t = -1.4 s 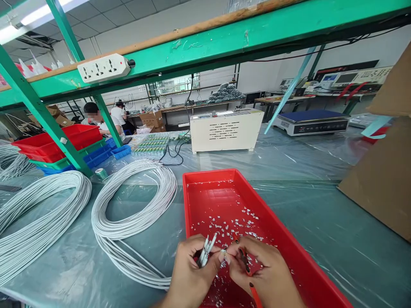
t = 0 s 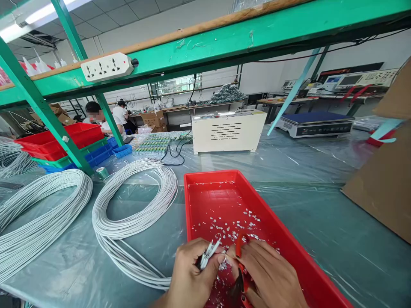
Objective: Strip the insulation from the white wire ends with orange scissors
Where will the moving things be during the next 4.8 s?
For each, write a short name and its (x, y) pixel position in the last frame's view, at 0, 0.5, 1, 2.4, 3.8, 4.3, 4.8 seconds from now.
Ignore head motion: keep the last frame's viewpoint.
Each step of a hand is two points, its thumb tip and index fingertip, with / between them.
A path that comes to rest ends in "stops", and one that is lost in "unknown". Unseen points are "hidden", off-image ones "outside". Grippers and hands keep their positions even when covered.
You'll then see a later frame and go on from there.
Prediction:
orange-handled scissors: (241, 272) (247, 267) (265, 259) (265, 270) (273, 281) (253, 260) (245, 239)
bundle of white wires: (209, 253) (206, 248) (204, 249) (214, 267) (210, 256) (206, 249) (201, 246)
left hand: (222, 254)/(224, 261) (225, 258)/(223, 253) (218, 253)/(216, 251) (222, 267)/(218, 278) (223, 263)/(227, 273) (221, 253)/(221, 256) (216, 252)/(217, 251)
right hand: (253, 268)/(236, 264) (247, 260)/(234, 256) (241, 247)/(238, 241) (260, 260)/(278, 273) (252, 285)/(275, 286) (229, 263)/(223, 252) (221, 232)/(229, 238)

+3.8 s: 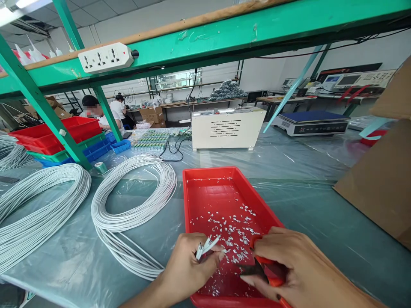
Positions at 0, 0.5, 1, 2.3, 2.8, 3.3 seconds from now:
orange-handled scissors: (265, 269) (247, 251) (240, 232) (234, 250) (230, 257) (227, 264)
bundle of white wires: (207, 247) (203, 241) (199, 238) (178, 225) (182, 223) (182, 220)
left hand: (219, 253)/(223, 263) (218, 245)/(217, 247) (213, 243)/(214, 242) (194, 219)/(198, 232) (195, 221)/(206, 228) (195, 221)/(206, 229)
right hand: (246, 273)/(267, 274) (225, 254)/(219, 244) (218, 225)/(225, 231) (211, 243)/(216, 256) unknown

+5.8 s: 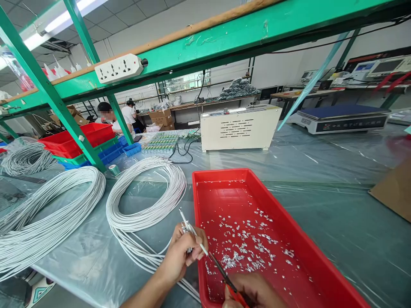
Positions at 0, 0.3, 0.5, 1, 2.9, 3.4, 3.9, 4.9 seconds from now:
orange-handled scissors: hidden (251, 278) (246, 275) (231, 272) hidden hidden hidden (247, 265)
bundle of white wires: (191, 230) (195, 233) (196, 235) (203, 236) (202, 233) (203, 233) (204, 231) (212, 243)
left hand: (202, 239)/(195, 258) (206, 241)/(203, 261) (207, 247)/(203, 266) (216, 245)/(208, 262) (214, 239)/(207, 257) (214, 239)/(211, 251) (216, 237)/(213, 256) (223, 251)/(229, 263)

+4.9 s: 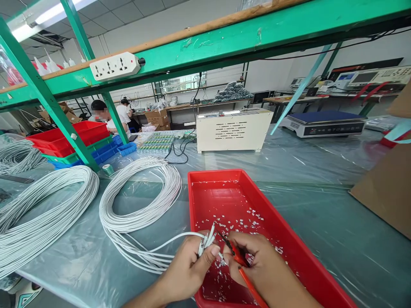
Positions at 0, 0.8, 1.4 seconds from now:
orange-handled scissors: (240, 262) (246, 261) (240, 250)
bundle of white wires: (207, 241) (200, 229) (196, 230)
left hand: (218, 249)/(223, 261) (210, 231)/(211, 251) (210, 234)/(216, 247)
right hand: (235, 266)/(239, 265) (228, 249)/(222, 242) (217, 240)/(218, 250)

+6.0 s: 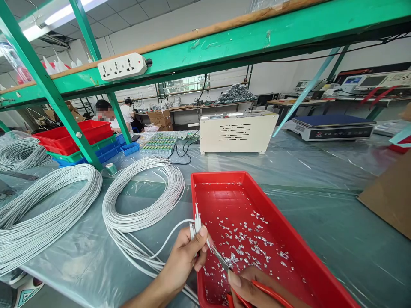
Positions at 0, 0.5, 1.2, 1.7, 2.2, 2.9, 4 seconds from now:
orange-handled scissors: hidden hidden (245, 271) (241, 258) (234, 258) (215, 278) (226, 262)
bundle of white wires: (196, 225) (197, 225) (195, 229) (198, 239) (198, 240) (196, 234) (199, 237)
left hand: (206, 227)/(208, 249) (206, 227)/(207, 250) (208, 230)/(213, 247) (212, 239)/(219, 253) (212, 242)/(219, 253) (211, 235)/(212, 254) (214, 238)/(215, 255)

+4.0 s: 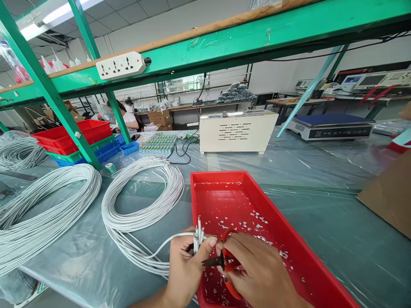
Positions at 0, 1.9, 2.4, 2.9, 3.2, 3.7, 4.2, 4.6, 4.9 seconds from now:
orange-handled scissors: (225, 262) hidden (241, 271) (234, 265) (230, 264) (225, 263) (236, 259) (234, 257) (241, 246)
bundle of white wires: (198, 237) (194, 226) (196, 224) (194, 237) (193, 240) (193, 238) (191, 232) (194, 233) (199, 229)
left hand: (213, 238)/(215, 256) (207, 229)/(206, 248) (207, 227)/(209, 248) (208, 237)/(213, 252) (210, 238)/(210, 257) (210, 238)/(205, 259) (206, 231)/(206, 252) (209, 234)/(208, 254) (212, 234)/(212, 254)

